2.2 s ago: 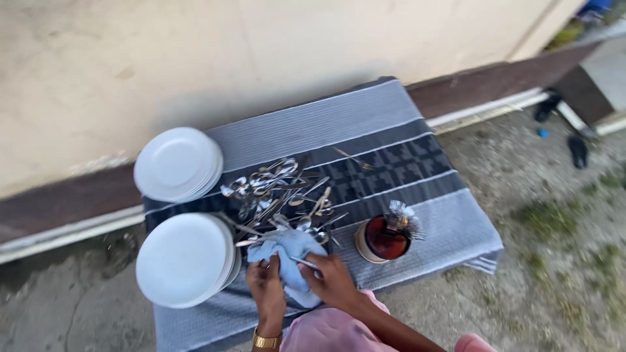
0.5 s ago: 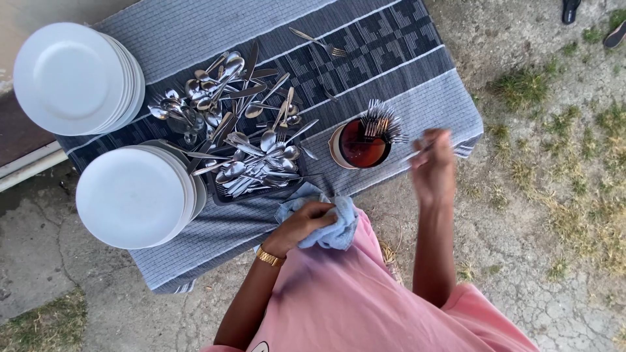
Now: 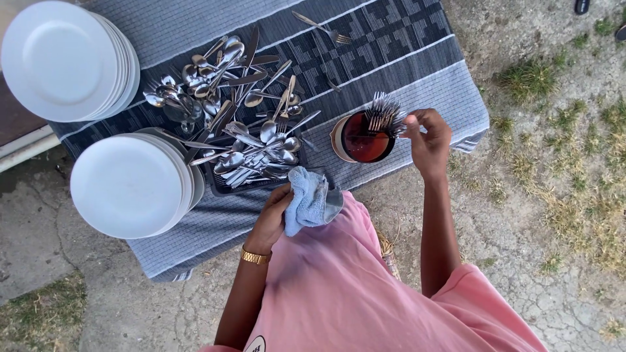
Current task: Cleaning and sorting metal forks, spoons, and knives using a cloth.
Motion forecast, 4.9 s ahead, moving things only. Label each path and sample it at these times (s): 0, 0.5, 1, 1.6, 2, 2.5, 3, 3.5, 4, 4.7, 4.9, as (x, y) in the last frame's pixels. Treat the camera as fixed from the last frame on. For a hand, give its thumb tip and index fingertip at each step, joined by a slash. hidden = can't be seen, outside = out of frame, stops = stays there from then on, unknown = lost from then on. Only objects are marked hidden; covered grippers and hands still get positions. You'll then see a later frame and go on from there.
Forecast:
light blue cloth: (311, 199) (294, 195) (256, 201) (249, 212) (200, 241) (217, 216) (218, 215) (217, 212) (228, 197) (260, 183) (248, 194)
metal fork: (403, 127) (389, 124) (381, 121) hidden hidden hidden hidden hidden hidden hidden hidden
metal fork: hidden hidden hidden hidden hidden hidden (275, 138) (263, 140) (249, 168) (249, 164) (248, 163)
left hand: (291, 192)/(300, 183) (269, 190)/(277, 182) (224, 200)/(232, 191) (222, 226)/(229, 232) (154, 263)/(160, 254) (212, 222)/(218, 216) (213, 215)/(219, 216) (214, 215)/(212, 207) (254, 193)/(250, 185) (236, 171)/(240, 183) (224, 174)/(225, 175)
right hand: (412, 117)/(411, 123) (387, 131)/(392, 124) (389, 122)/(394, 115) (281, 178)/(280, 176) (286, 165)/(285, 164) (275, 158)/(276, 150) (276, 137)/(278, 134) (287, 120)/(288, 120) (254, 168)/(252, 167) (275, 163)/(262, 170) (267, 183)/(255, 185)

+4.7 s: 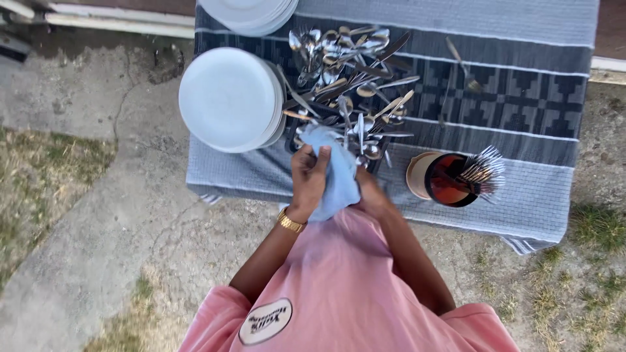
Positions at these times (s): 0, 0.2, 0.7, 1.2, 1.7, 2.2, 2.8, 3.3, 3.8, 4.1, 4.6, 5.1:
light blue cloth: (333, 174) (320, 177) (346, 191) (350, 188) (343, 171) (359, 183) (346, 190) (334, 154) (321, 165) (319, 161) (305, 154) (358, 204)
metal fork: (342, 153) (343, 152) (345, 149) (352, 147) (370, 152) (385, 137) (414, 116) (347, 171) (334, 182) (340, 180) (376, 194) (482, 200)
left hand: (325, 152)/(321, 164) (318, 150)/(318, 151) (346, 169)/(343, 165) (351, 175)/(349, 168) (355, 176)/(360, 164) (361, 174)/(365, 167) (338, 192)/(346, 176) (334, 156)/(331, 148) (321, 162)/(318, 155) (319, 158)/(318, 154) (302, 146)/(296, 136) (370, 211)/(375, 201)
right hand: (352, 165)/(335, 164) (337, 177)/(324, 173) (357, 182)/(347, 187) (368, 184)/(357, 184) (376, 156)/(372, 160) (414, 132)/(392, 131) (411, 128)/(398, 133) (346, 172)/(345, 172) (337, 193)/(339, 182) (344, 194)/(345, 192) (381, 203)/(376, 198) (482, 201)/(474, 201)

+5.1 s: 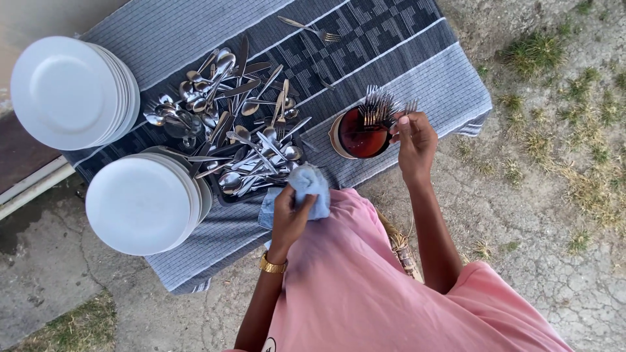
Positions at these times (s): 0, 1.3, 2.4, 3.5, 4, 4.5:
light blue cloth: (301, 196) (289, 195) (326, 194) (307, 181) (286, 199) (198, 218)
metal fork: (401, 117) (383, 114) hidden hidden hidden hidden
left hand: (315, 194)/(314, 182) (283, 194)/(282, 187) (316, 185)/(316, 186) (324, 210)/(324, 200) (295, 208)/(293, 206) (196, 236)/(200, 234)
right hand: (402, 119)/(396, 123) (390, 115)/(392, 115) (342, 182)/(345, 168) (287, 248)/(257, 222) (283, 207)/(270, 184) (289, 159)/(289, 156)

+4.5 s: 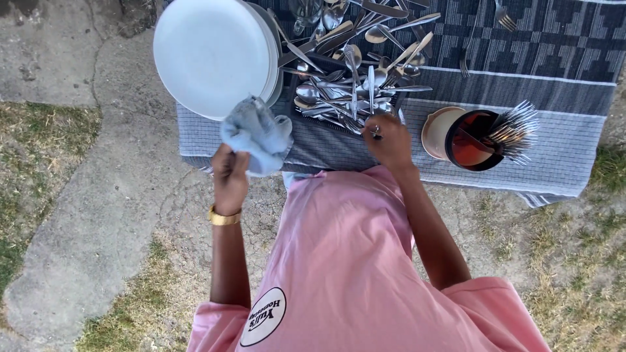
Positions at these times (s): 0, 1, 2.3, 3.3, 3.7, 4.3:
light blue cloth: (256, 135) (272, 137) (272, 138) (330, 152) (317, 153) (330, 152)
metal spoon: hidden (405, 127) (419, 105) stops
metal fork: hidden hidden (368, 124) (329, 178) hidden hidden
left hand: (245, 151)/(249, 152) (267, 141)/(273, 150) (263, 143)/(268, 156) (325, 134)/(326, 125) (310, 122)/(311, 125) (318, 124)/(323, 134)
right hand: (365, 129)/(367, 126) (412, 112)/(402, 114) (362, 124)/(365, 120) (354, 137)/(335, 141) (333, 154)/(321, 154) (341, 157)/(335, 154)

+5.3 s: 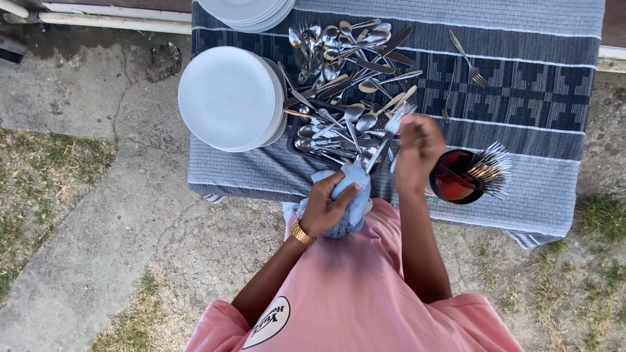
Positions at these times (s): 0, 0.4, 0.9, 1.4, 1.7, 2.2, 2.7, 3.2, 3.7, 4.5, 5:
light blue cloth: (342, 200) (340, 179) (349, 161) (332, 156) (324, 155) (330, 157) (325, 158) (361, 181) (384, 210) (354, 189) (328, 178)
metal fork: (385, 139) (371, 169) (363, 179) (341, 159) (339, 157) (345, 159) (359, 155) (361, 195) (488, 197) (488, 174) hidden
left hand: (357, 187)/(352, 188) (331, 168)/(330, 174) (353, 159)/(353, 150) (332, 141)/(325, 135) (319, 134)/(315, 130) (336, 133)/(328, 140) (312, 129)/(313, 135) (377, 181)/(382, 178) (392, 212)/(387, 219) (336, 175)/(344, 175) (301, 165)/(311, 161)
right hand: (404, 121)/(399, 124) (371, 139)/(368, 136) (380, 153)/(388, 162) (352, 174)/(355, 182) (350, 176)/(353, 181) (351, 173)/(356, 184) (366, 182)/(365, 196) (412, 185)/(408, 178) (480, 207)/(476, 206) (498, 180)/(503, 173) (478, 178)/(485, 174)

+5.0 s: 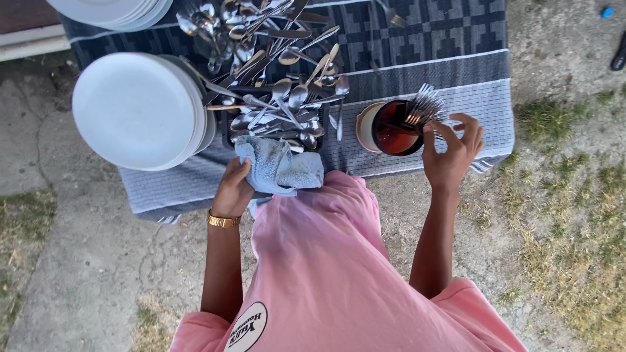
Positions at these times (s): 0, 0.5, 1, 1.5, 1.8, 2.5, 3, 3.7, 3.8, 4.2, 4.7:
light blue cloth: (279, 167) (242, 173) (258, 171) (253, 174) (255, 170) (237, 175) (252, 150) (278, 149) (274, 144) (265, 153) (269, 149)
metal fork: hidden hidden hidden hidden hidden hidden (282, 139) (285, 150) (292, 148) (280, 160) (287, 159)
left hand: (246, 161)/(256, 154) (203, 170)/(209, 158) (245, 155)/(248, 167) (232, 161)/(237, 168) (241, 156)/(240, 172) (194, 162)/(198, 171) (244, 150)/(251, 160) (279, 145)/(278, 147) (281, 141)/(277, 137) (260, 132)/(260, 135) (275, 143)/(268, 138)
right hand: (424, 130)/(429, 125) (359, 141)/(358, 137) (289, 152)/(288, 145) (278, 156)/(282, 149) (285, 151)/(282, 137) (298, 153)/(304, 153) (304, 156)/(300, 162) (306, 168)/(300, 170) (308, 165)/(305, 164) (295, 177)/(293, 175) (301, 176)/(299, 179)

